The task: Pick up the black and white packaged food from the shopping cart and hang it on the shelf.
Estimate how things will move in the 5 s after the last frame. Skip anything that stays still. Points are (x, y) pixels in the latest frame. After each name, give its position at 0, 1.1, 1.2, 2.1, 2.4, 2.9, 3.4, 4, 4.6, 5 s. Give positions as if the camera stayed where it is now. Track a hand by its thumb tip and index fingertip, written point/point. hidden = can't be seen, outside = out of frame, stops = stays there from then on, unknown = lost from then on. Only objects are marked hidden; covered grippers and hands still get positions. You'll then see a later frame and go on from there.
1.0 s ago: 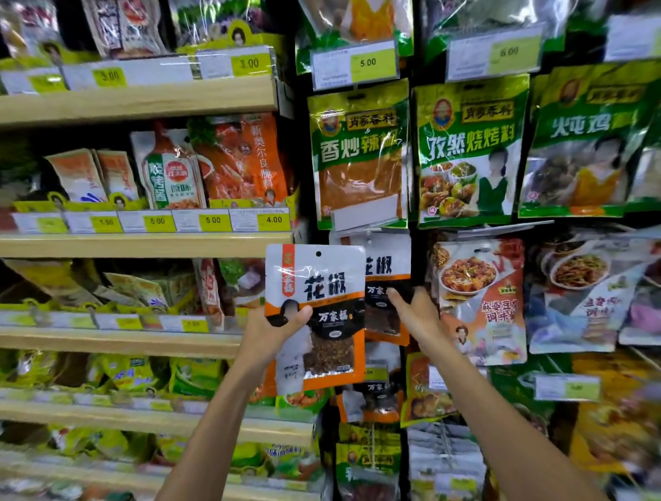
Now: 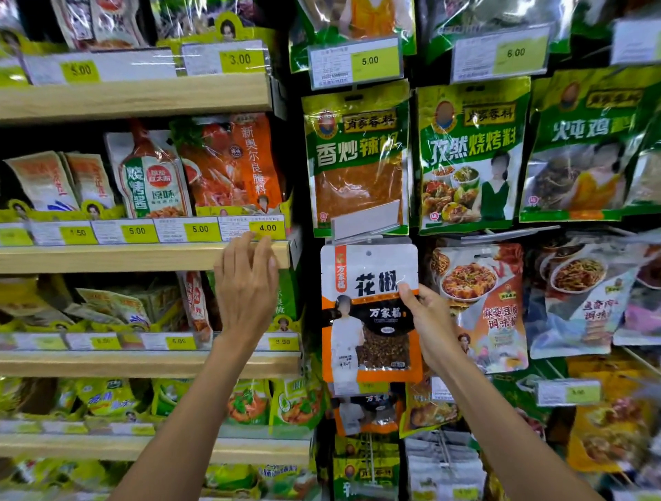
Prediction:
black, white and orange peppercorn packet: (371, 313) (369, 296) (369, 294) (366, 301) (368, 304) (357, 301) stops
left hand: (266, 253)/(263, 238) (331, 300)/(320, 282) (349, 293)/(320, 275) (355, 270)/(333, 266) (357, 274)/(334, 266) (376, 305)/(372, 294) (478, 290)/(422, 269) (472, 288)/(421, 267) (468, 289)/(437, 271) (474, 290)/(442, 273)
right hand: (402, 281)/(395, 299) (395, 297)/(417, 279) (383, 285)/(414, 268) (374, 273)/(390, 260) (376, 274)/(397, 261) (439, 304)/(444, 290) (482, 288)/(519, 275) (487, 276)/(506, 266) (497, 289)/(519, 268) (497, 296)/(521, 274)

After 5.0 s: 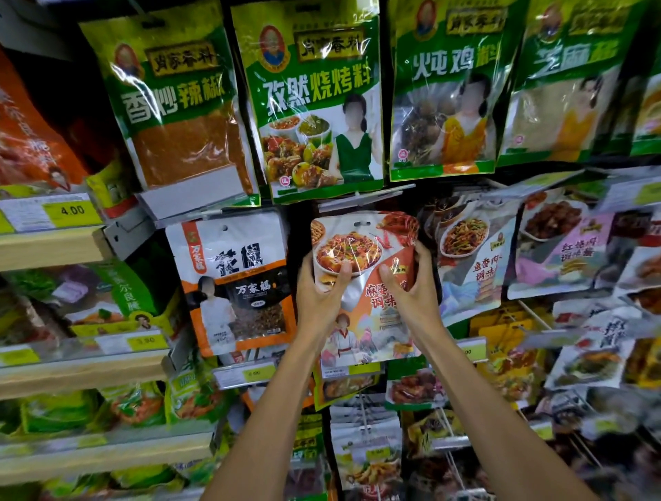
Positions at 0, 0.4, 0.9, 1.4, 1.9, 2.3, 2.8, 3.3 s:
green and yellow curry powder packet: (649, 88) (649, 88) (649, 88) (649, 88) (649, 88) outside (637, 83) (644, 80)
left hand: (352, 261)/(325, 244) (348, 264)/(319, 243) (349, 275)/(311, 248) (435, 235)/(438, 227) outside/(660, 74) outside/(607, 66) (659, 63)/(582, 65) outside/(588, 67)
right hand: (380, 264)/(410, 238) (377, 263)/(410, 238) (383, 268)/(415, 239) (532, 226)/(526, 217) outside outside outside outside

